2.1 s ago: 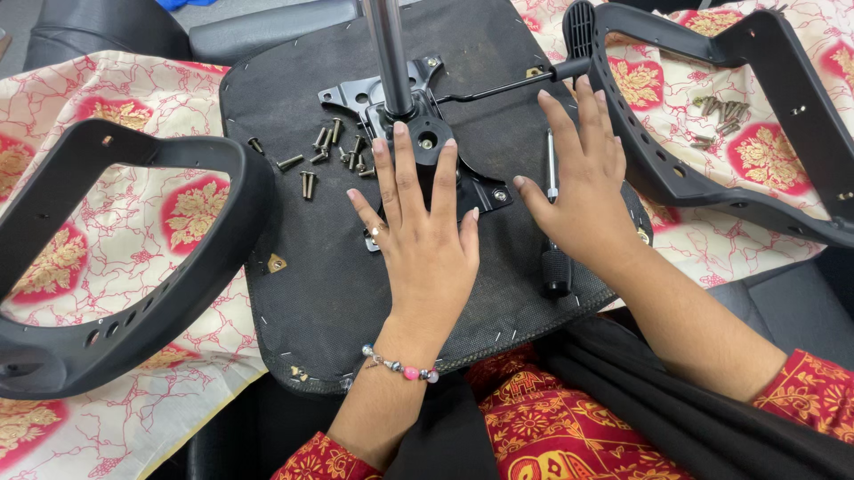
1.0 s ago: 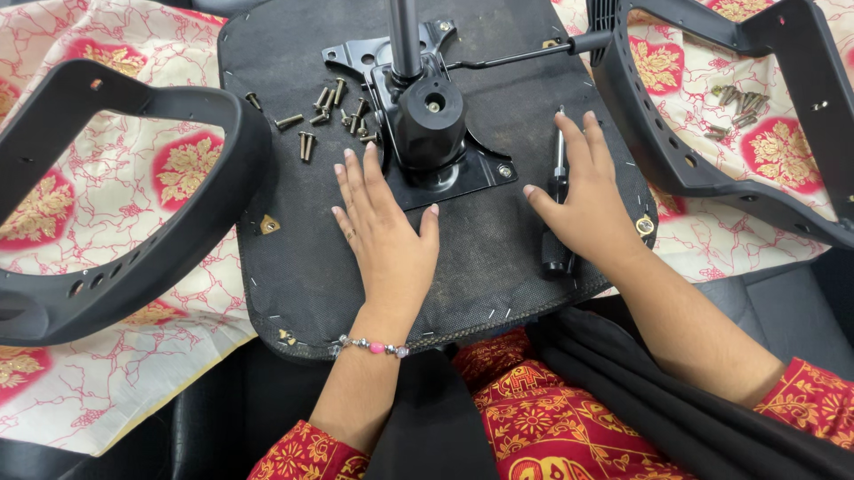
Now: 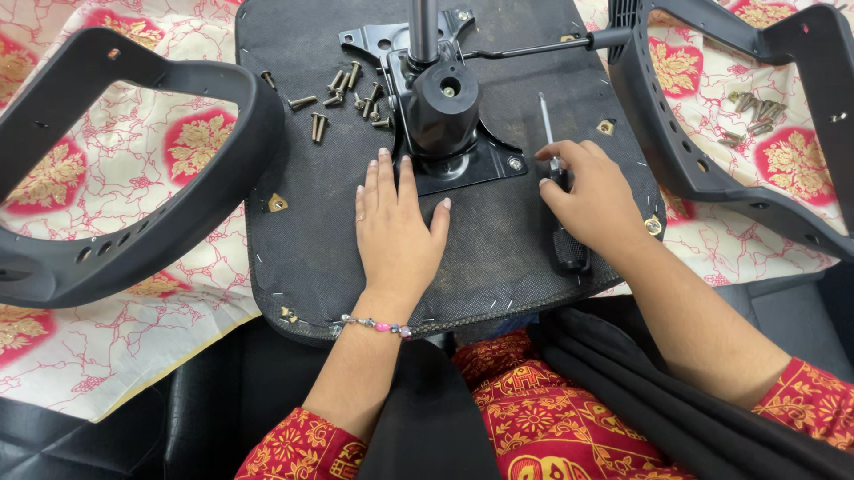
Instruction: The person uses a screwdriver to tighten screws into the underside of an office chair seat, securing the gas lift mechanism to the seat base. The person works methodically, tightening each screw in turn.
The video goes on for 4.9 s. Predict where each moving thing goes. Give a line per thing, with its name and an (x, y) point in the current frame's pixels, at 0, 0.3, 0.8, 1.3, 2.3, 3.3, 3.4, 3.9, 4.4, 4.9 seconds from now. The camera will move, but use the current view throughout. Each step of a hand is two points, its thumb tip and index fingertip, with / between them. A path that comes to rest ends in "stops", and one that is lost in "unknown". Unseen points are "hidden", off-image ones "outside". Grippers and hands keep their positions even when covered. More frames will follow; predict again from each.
black-handled screwdriver: (559, 183) (528, 194) (567, 193) (602, 168) (581, 163) (593, 174) (595, 175) (604, 178) (659, 182) (717, 143)
small metal screw: hidden hidden hidden hidden hidden (358, 126) (361, 120) (437, 165) (529, 190) (575, 162)
left hand: (444, 203)/(402, 160) (437, 196)/(403, 159) (437, 191)/(406, 159) (398, 164)/(380, 138) (374, 126)/(372, 100) (357, 130)/(355, 115) (359, 128)/(356, 111) (431, 164)/(434, 160) (533, 194)/(534, 178) (581, 162)/(584, 153)
right hand: (544, 186)/(543, 160) (539, 176)/(529, 155) (559, 160)/(540, 117) (561, 138)/(529, 140) (539, 133)/(521, 136) (550, 132)/(527, 141) (555, 132)/(529, 142) (571, 131)/(531, 157) (618, 136)/(584, 175) (644, 135)/(647, 153)

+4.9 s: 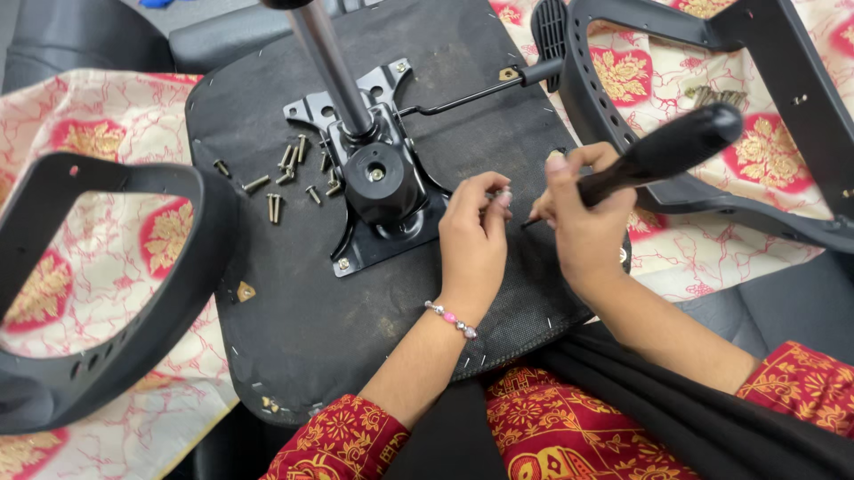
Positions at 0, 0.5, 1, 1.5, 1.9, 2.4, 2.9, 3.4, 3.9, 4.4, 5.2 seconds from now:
black-handled screwdriver: (622, 173) (503, 148) (722, 116) (711, 104) (700, 91) (679, 73) (542, 90) (468, 201) (466, 189) (489, 193) (489, 193)
small metal screw: (496, 196) (492, 187) (530, 154) (543, 141) (544, 144) (538, 148) (535, 149) hidden hidden hidden hidden
left hand: (503, 195)/(503, 185) (496, 192)/(496, 170) (531, 158)/(536, 143) (545, 146)/(549, 136) (542, 144)/(550, 133) (546, 152)/(544, 138) (544, 155)/(543, 144) (537, 166)/(541, 154) (537, 155)/(540, 144) stops
right hand: (556, 161)/(566, 176) (504, 194)/(508, 206) (670, 135)/(652, 153) (637, 134)/(634, 135) (632, 130)/(628, 129) (614, 115)/(612, 116) (563, 145)/(559, 140) (530, 187)/(501, 171) (486, 192)/(458, 134) unknown

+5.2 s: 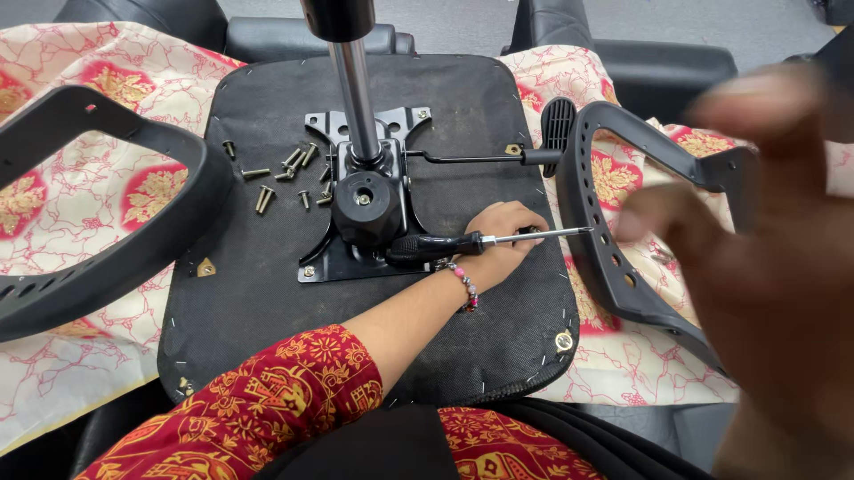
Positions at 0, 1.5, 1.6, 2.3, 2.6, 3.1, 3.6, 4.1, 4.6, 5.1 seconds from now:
black-handled screwdriver: (474, 243) (646, 172) (650, 184) (616, 180) (609, 177) (602, 178) (601, 183) (554, 173) (560, 156) (558, 155)
right hand: (840, 402)/outside (557, 224)/(560, 221) (566, 220)/(568, 218) (553, 218)/(555, 218) (549, 217)/(553, 219) (549, 220)/(550, 217) (547, 221)/(547, 218) (539, 218)/(538, 216) (539, 216)/(541, 214) (533, 214)/(543, 210)

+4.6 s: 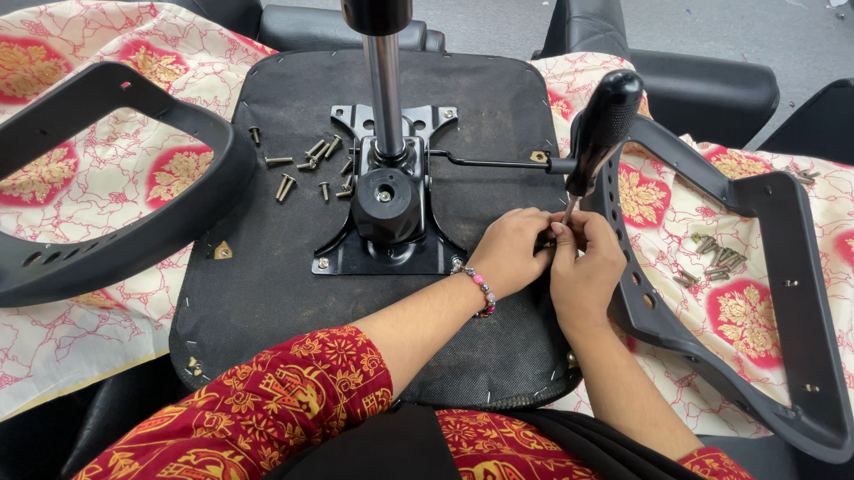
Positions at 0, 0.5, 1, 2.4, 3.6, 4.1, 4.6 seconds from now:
black-handled screwdriver: (587, 164) (585, 163) (625, 206) (615, 164) (640, 185) (605, 168) (598, 161)
right hand: (560, 223)/(563, 221) (554, 221)/(564, 217) (562, 226)/(570, 226) (567, 222)/(571, 220) (579, 220)/(576, 219) (563, 214)/(570, 222) (565, 214)/(570, 214)

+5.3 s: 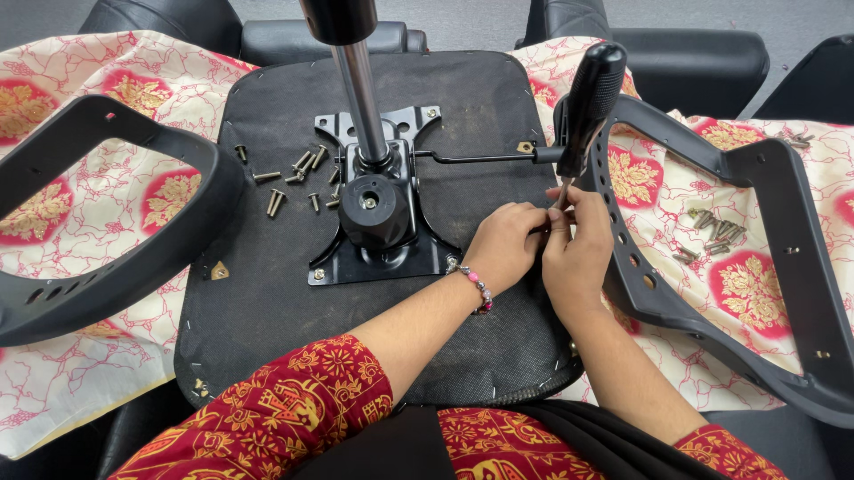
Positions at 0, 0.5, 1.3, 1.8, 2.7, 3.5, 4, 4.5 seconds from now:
black-handled screwdriver: (576, 147) (570, 163) (576, 160) (565, 165) (660, 166) (660, 171) (646, 176) (630, 175)
right hand: (556, 210)/(556, 196) (548, 209)/(563, 209) (552, 202)/(554, 205) (550, 207)/(556, 209) (584, 197)/(588, 202) (586, 198)/(589, 201) (574, 201)/(577, 205) (566, 200)/(570, 201)

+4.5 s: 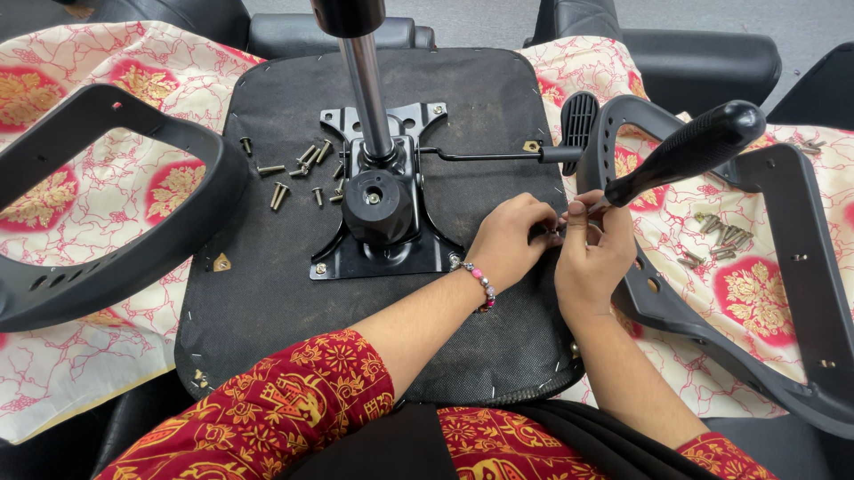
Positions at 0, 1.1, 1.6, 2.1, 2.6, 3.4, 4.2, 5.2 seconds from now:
black-handled screwdriver: (640, 179) (607, 174) (606, 175) (602, 180) (606, 182) (600, 165) (591, 160) (610, 155)
left hand: (556, 236)/(551, 227) (551, 237)/(545, 229) (548, 231)/(554, 225) (550, 234)/(547, 229) (552, 236)/(546, 231) (538, 231)/(548, 225) (549, 237)/(547, 227) (549, 237)/(549, 230)
right hand: (575, 202)/(579, 203) (562, 204)/(567, 201) (560, 203)/(566, 199) (557, 204)/(562, 200) (558, 206)/(563, 201) (556, 202)/(560, 204) (560, 204)/(559, 204) (560, 203)/(568, 204)

